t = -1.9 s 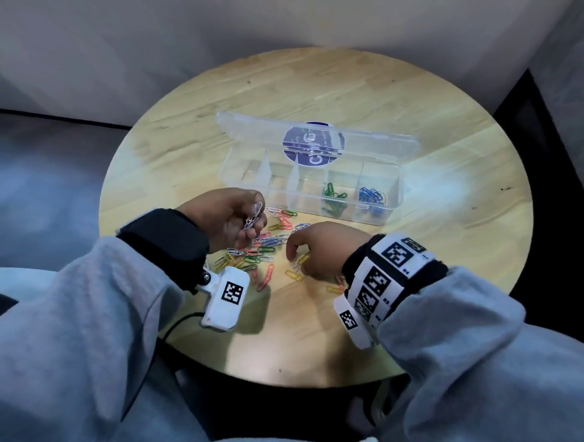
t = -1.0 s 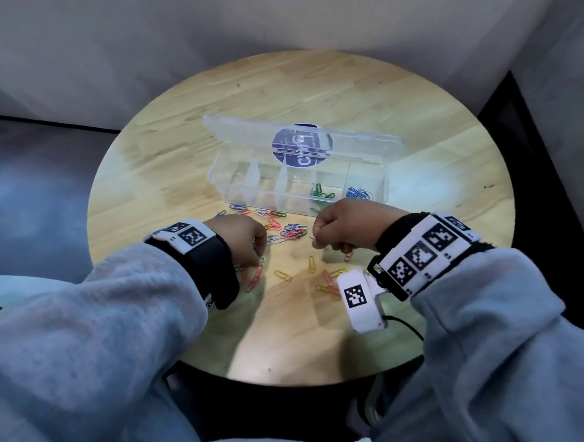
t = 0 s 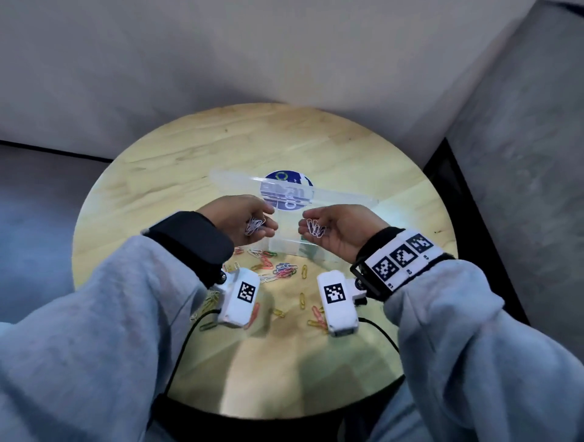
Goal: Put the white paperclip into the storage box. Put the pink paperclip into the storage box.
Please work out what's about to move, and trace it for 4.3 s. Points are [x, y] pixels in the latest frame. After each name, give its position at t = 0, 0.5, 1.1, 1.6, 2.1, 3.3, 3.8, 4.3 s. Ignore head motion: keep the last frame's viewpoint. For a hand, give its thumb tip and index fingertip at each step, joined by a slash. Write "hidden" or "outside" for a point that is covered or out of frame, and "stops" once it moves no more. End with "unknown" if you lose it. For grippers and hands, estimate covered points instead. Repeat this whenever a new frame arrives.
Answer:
bunch of white paperclips: [255, 226] [269, 230] [284, 234] stops
bunch of white paperclips: [316, 229] [303, 231] [289, 234] stops
left hand: [263, 211]/[272, 211] [274, 205]/[291, 201] [272, 294]/[282, 289] [248, 315]/[252, 298] [257, 305]/[261, 287] [269, 301]/[260, 297] [267, 303]/[261, 302] [262, 307]/[259, 309]
right hand: [315, 220]/[306, 216] [313, 210]/[303, 212] [344, 307]/[333, 298] [318, 322]/[313, 305] [315, 317]/[311, 304] [310, 310]/[315, 315] [329, 301]/[333, 302] [351, 283]/[356, 288]

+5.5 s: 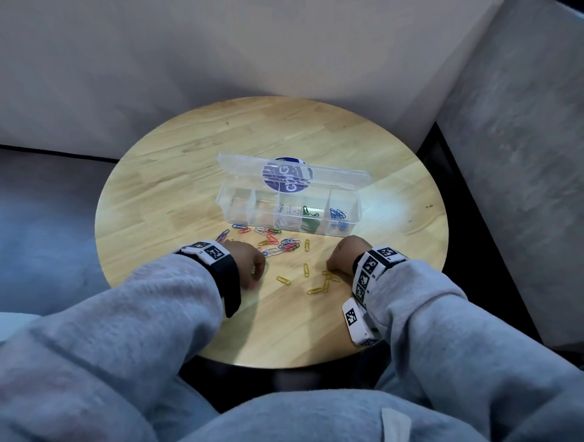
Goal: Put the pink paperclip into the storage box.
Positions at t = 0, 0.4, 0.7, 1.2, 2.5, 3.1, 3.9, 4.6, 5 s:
left hand: [251, 283]/[259, 279] [258, 274]/[255, 274] [248, 240]/[242, 234] [248, 235]/[248, 238] [250, 236]/[250, 240] [250, 239]/[254, 237] [257, 255]/[250, 248] [248, 269]/[246, 266] [260, 256]/[252, 254]
right hand: [328, 263]/[339, 264] [320, 253]/[310, 251] [311, 244]/[311, 246] [303, 249]/[288, 239] [323, 261]/[316, 258] [300, 256]/[312, 257] [305, 253]/[308, 251] [311, 258]/[311, 255] [313, 252]/[306, 251]

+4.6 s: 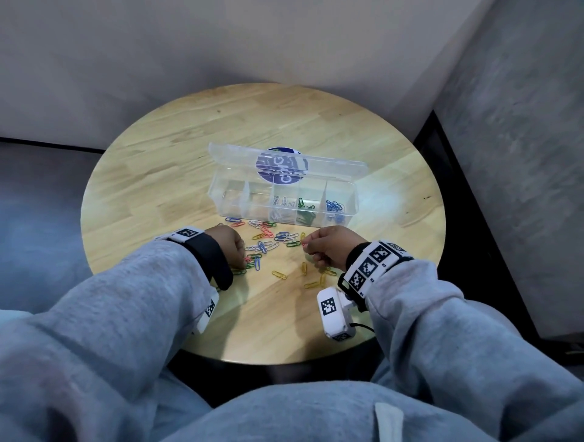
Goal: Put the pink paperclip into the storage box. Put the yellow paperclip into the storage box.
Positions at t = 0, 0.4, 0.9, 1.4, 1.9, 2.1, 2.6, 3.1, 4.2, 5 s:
bunch of pink paperclips: hidden hidden [240, 233] [242, 219] [247, 186] [256, 199] stops
bunch of pink paperclips: hidden [321, 256] [317, 253] [306, 232] [272, 191] [262, 200] stops
left hand: [242, 264]/[240, 261] [254, 251]/[246, 249] [246, 231]/[244, 230] [244, 198]/[257, 203] [236, 142]/[257, 169] [234, 140]/[255, 164] [274, 247]/[286, 243] [273, 266]/[276, 266] [312, 277]/[301, 253] [309, 280]/[302, 263]
right hand: [307, 252]/[307, 249] [309, 246]/[302, 245] [312, 242]/[300, 245] [315, 240]/[293, 229] [270, 194]/[270, 186] [279, 190]/[272, 181] [340, 237]/[344, 237] [349, 265]/[354, 269] [328, 271]/[326, 263] [340, 264]/[348, 262]

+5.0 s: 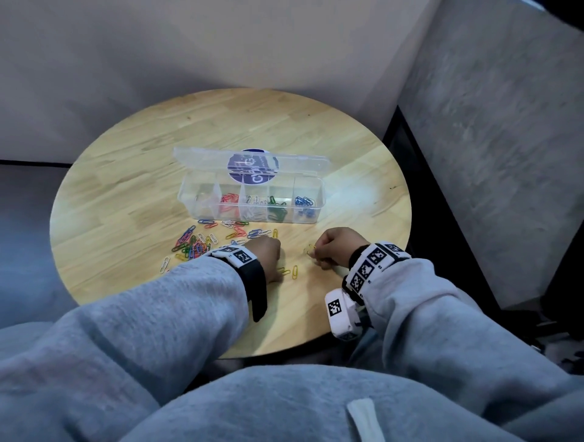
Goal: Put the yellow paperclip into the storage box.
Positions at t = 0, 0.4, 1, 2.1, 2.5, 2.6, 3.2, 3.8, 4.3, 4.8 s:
bunch of yellow paperclips: [311, 250] [321, 246] [321, 256] hidden hidden hidden hidden [302, 243] hidden hidden
left hand: [283, 274]/[276, 258] [274, 286]/[276, 264] [285, 277]/[282, 255] [274, 272]/[277, 269] [242, 234]/[243, 225] [233, 235]/[246, 225] [222, 230]/[224, 229] [208, 234]/[215, 233] [230, 235]/[232, 233] [233, 239]/[237, 236]
right hand: [310, 255]/[318, 253] [317, 243]/[317, 241] [314, 250]/[311, 246] [300, 261]/[319, 261] [290, 262]/[310, 269] [292, 262]/[311, 269] [287, 274]/[292, 274] [296, 231]/[288, 228] [295, 240]/[279, 233] [284, 244]/[287, 237]

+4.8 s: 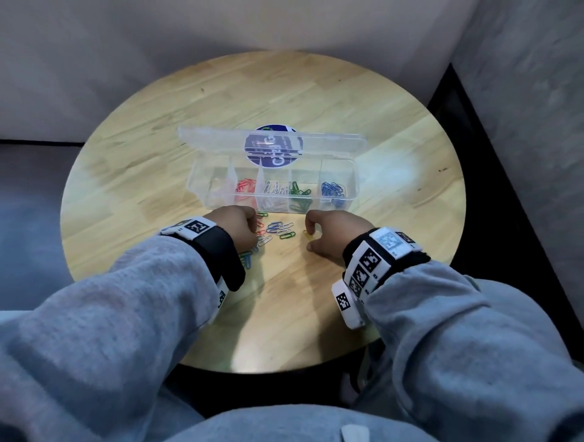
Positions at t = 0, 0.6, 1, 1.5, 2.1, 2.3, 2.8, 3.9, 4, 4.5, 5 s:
bunch of yellow paperclips: hidden hidden [205, 231] [151, 234] hidden hidden hidden [140, 227] [143, 226] hidden hidden
left hand: [249, 234]/[254, 231] [248, 232]/[248, 234] [213, 218]/[213, 219] [158, 220]/[159, 216] [184, 250]/[187, 247] [180, 252]/[190, 248] [186, 267]/[186, 265] [143, 208]/[160, 209] [141, 192]/[161, 207] [192, 265]/[183, 263] [193, 271]/[204, 266]
right hand: [308, 241]/[312, 232] [313, 235]/[315, 230] [318, 249]/[319, 251] [258, 244]/[247, 237] [223, 236]/[227, 239] [223, 235]/[214, 229] [236, 248]/[234, 246] [249, 236]/[231, 228] [250, 230]/[233, 228] [221, 271]/[235, 264] [225, 272]/[219, 271]

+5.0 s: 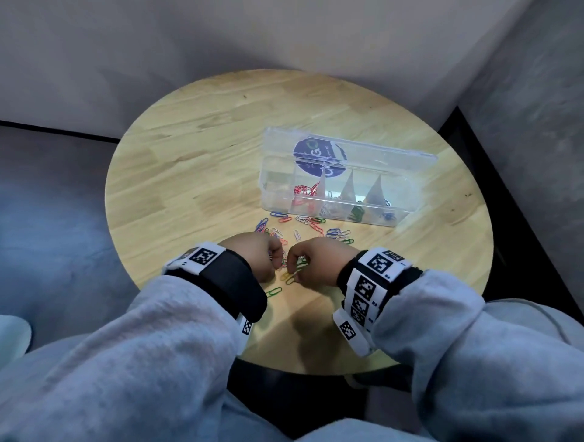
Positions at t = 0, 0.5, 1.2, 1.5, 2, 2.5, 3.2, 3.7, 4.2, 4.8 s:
bunch of yellow paperclips: hidden hidden [330, 244] [318, 241] hidden hidden hidden hidden [318, 241] hidden
left hand: [266, 270]/[277, 265] [267, 262]/[269, 260] [247, 202]/[243, 198] [257, 205]/[259, 210] [259, 260]/[260, 253] [252, 267]/[263, 265] [254, 268]/[268, 264] [257, 273]/[263, 268] [262, 264]/[256, 263] [237, 209]/[233, 201]
right hand: [296, 273]/[289, 272] [297, 273]/[291, 273] [318, 238]/[310, 230] [297, 227]/[304, 234] [287, 244]/[289, 240] [294, 245]/[292, 240] [292, 237]/[300, 241] [302, 237]/[321, 238] [305, 229]/[307, 230] [270, 237]/[280, 241]

